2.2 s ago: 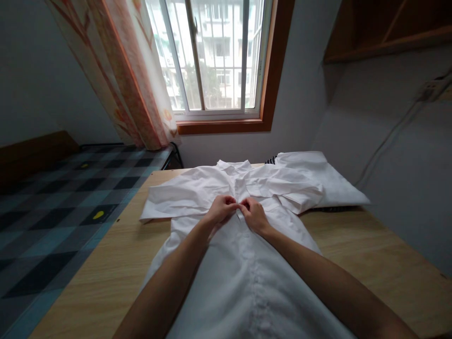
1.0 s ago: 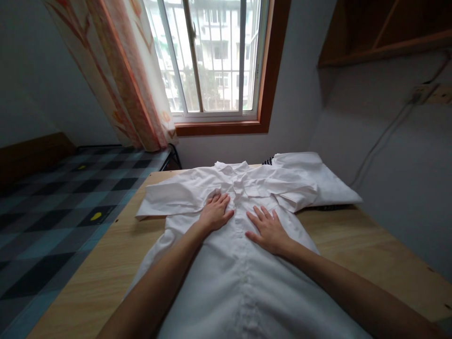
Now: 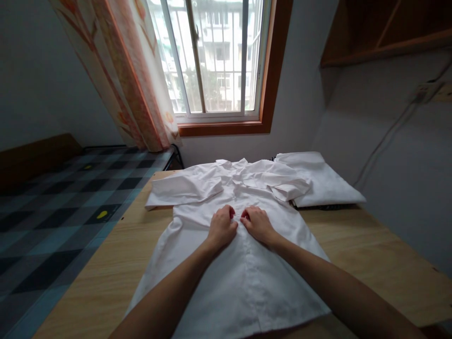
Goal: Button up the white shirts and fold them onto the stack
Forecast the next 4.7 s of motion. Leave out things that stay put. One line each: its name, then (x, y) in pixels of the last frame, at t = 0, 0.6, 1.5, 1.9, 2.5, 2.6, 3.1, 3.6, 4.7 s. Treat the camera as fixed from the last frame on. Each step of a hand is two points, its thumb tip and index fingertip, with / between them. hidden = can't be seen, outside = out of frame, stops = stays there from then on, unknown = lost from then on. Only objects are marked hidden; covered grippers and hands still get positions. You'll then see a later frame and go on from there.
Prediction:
left hand: (232, 222)/(235, 217) (240, 213)/(240, 216) (242, 216)/(240, 215) (229, 213)/(232, 215) (248, 226)/(241, 228) (246, 225)/(241, 228) (246, 219)/(241, 219) (249, 221)/(242, 224) (160, 195)/(155, 194)
right hand: (243, 218)/(242, 220) (243, 213)/(244, 217) (242, 212)/(240, 216) (248, 240)/(247, 225) (254, 212)/(255, 216) (255, 213)/(255, 215) (249, 220)/(250, 221) (250, 219)/(250, 221) (320, 202)/(321, 204)

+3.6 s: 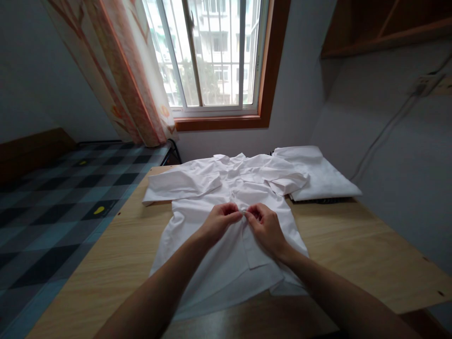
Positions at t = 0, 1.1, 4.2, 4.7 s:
white button-up shirt: (235, 207) (234, 218) (161, 179) (161, 182)
left hand: (246, 214)/(239, 217) (156, 189)/(151, 189) (181, 187)/(173, 187) (185, 186)/(177, 170)
right hand: (247, 212)/(247, 215) (316, 195)/(318, 197) (249, 224)/(242, 211) (283, 195)/(291, 183)

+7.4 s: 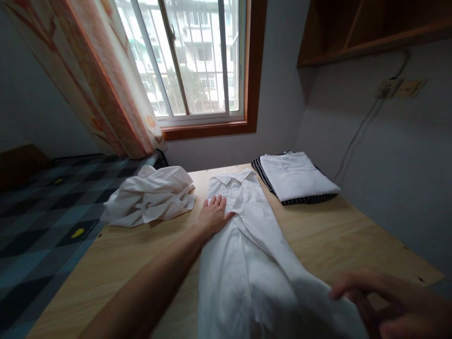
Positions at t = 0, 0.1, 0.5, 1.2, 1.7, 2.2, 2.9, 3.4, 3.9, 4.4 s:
white button-up shirt: (247, 250) (248, 250) (248, 248) (264, 240) (262, 257) (257, 249) (252, 244) stops
left hand: (234, 212)/(227, 199) (235, 212)/(230, 201) (258, 229)/(260, 222) (191, 200)/(185, 213) (166, 229)/(160, 240) (242, 188)/(244, 190) (237, 190)/(240, 188) (244, 185)/(242, 188) stops
right hand: (376, 336)/(338, 293) (350, 286)/(321, 262) (247, 204)/(252, 195) (316, 187)/(316, 192) (313, 197)/(313, 198) (247, 184)/(245, 185) (244, 185)/(245, 186) (243, 180)/(245, 183) (257, 180)/(253, 176) (244, 185)/(243, 187)

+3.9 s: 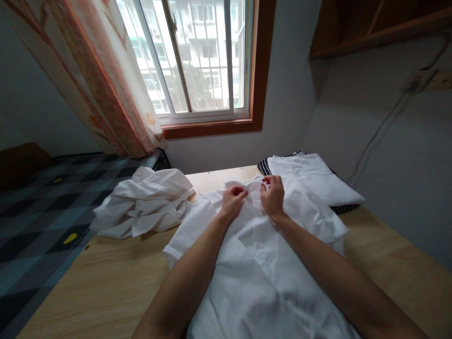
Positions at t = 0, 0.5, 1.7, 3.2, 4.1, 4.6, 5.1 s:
left hand: (249, 192)/(245, 192) (249, 192)/(246, 192) (249, 192)/(250, 192) (246, 192)/(245, 197) (241, 199)/(242, 199) (246, 199)/(244, 200) (248, 201)/(240, 205)
right hand: (265, 186)/(262, 182) (250, 191)/(250, 193) (250, 191)/(247, 191) (255, 205)/(254, 206) (249, 199)/(247, 199) (247, 199)/(247, 200) (247, 201)/(246, 203)

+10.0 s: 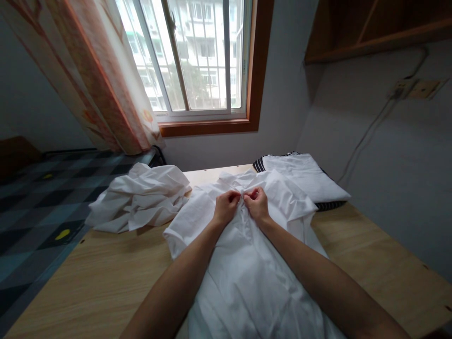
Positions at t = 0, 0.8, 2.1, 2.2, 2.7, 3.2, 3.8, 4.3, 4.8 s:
white button-up shirt: (251, 256) (247, 246) (248, 256) (246, 255) (242, 253) (233, 236) (233, 231) (229, 232) (227, 230)
left hand: (237, 196)/(241, 195) (233, 184)/(230, 179) (231, 238)/(215, 231) (228, 233)/(216, 233) (215, 218)/(210, 222) (202, 211)/(200, 214) (220, 204)/(218, 207) (224, 204)/(222, 208) (228, 208)/(225, 210)
right hand: (246, 195)/(253, 194) (251, 174)/(249, 173) (332, 186)/(331, 187) (331, 194)/(331, 193) (272, 225)/(271, 214) (278, 183)/(275, 186) (232, 215)/(229, 201) (236, 213)/(235, 206) (227, 205)/(227, 205)

